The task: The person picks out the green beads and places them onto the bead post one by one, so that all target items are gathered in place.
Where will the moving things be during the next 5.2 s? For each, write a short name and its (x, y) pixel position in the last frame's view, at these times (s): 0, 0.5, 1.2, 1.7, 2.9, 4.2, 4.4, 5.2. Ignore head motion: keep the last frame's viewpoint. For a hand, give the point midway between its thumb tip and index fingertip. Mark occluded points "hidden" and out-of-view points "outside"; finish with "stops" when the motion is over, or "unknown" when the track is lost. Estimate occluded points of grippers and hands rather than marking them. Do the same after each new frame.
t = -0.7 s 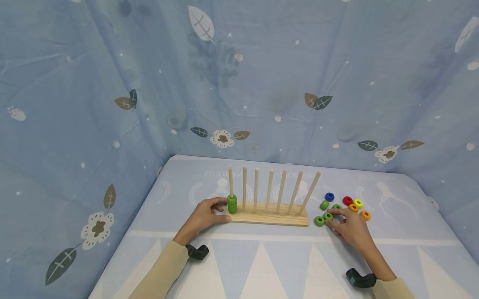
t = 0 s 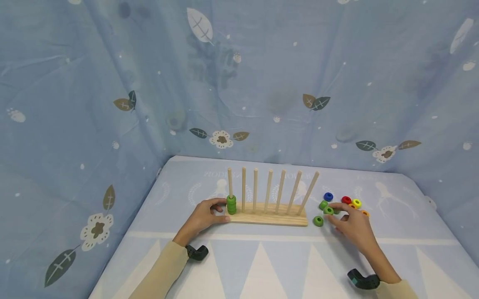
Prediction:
green wooden bead: (329, 211) (323, 212) (315, 213) (308, 212) (289, 208) (268, 206) (264, 204) (245, 194)
right hand: (326, 213) (320, 212) (313, 213) (305, 214) (286, 210) (265, 208) (261, 206) (242, 196)

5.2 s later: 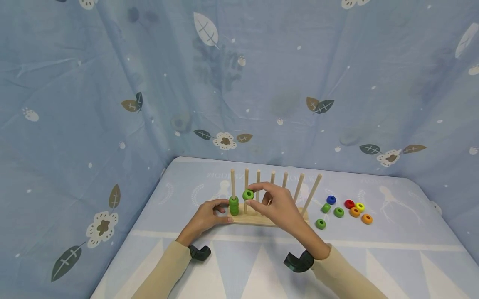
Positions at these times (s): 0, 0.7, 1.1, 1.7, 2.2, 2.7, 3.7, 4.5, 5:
green wooden bead: (248, 195) (239, 184) (234, 175) (234, 169) (234, 196) stops
right hand: (245, 197) (236, 185) (231, 176) (229, 170) (229, 173) (238, 183) (269, 202) (289, 211) (303, 214)

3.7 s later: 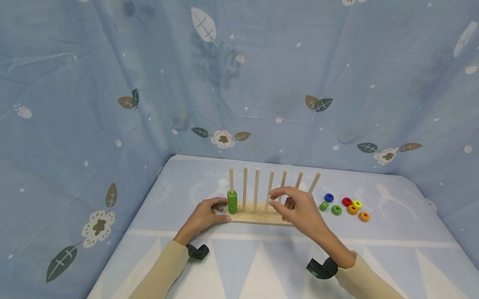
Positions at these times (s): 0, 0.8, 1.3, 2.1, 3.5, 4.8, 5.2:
right hand: (268, 200) (287, 209) (302, 212) (315, 216) (317, 220) (312, 217) (310, 218)

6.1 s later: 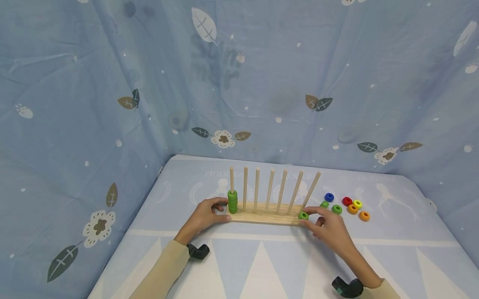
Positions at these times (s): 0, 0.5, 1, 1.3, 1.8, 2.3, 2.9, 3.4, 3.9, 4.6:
green wooden bead: (303, 216) (297, 216) (290, 213) (286, 213) (281, 212) (277, 209) (268, 206) (261, 201) (255, 196) (244, 188)
right hand: (301, 217) (294, 217) (287, 215) (283, 215) (278, 213) (273, 211) (265, 208) (257, 203) (251, 198) (241, 189)

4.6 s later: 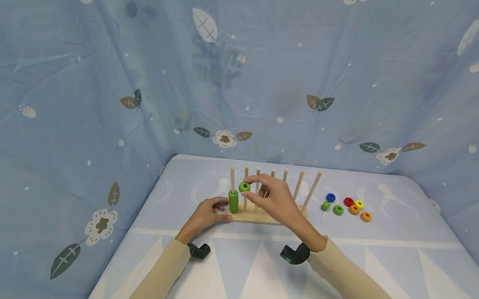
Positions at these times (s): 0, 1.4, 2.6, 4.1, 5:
green wooden bead: (245, 188) (233, 168) (233, 189) stops
right hand: (241, 189) (228, 168) (234, 179) (270, 198) (298, 209)

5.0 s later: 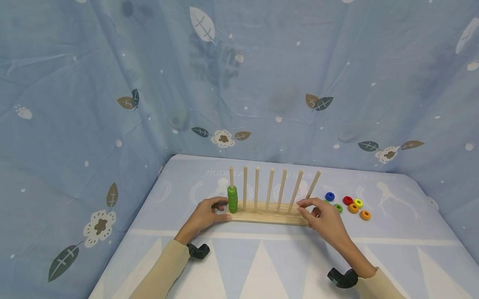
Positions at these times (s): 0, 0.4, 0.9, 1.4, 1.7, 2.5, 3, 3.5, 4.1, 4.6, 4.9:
green wooden bead: (324, 205) (324, 205) (324, 205) (328, 206) (329, 211) (329, 215) (327, 214) (320, 215) (308, 216) (299, 215) (294, 214)
right hand: (297, 208) (313, 209) (320, 207) (322, 207) (324, 213) (326, 216) (323, 215) (317, 216) (305, 218) (295, 217) (290, 216)

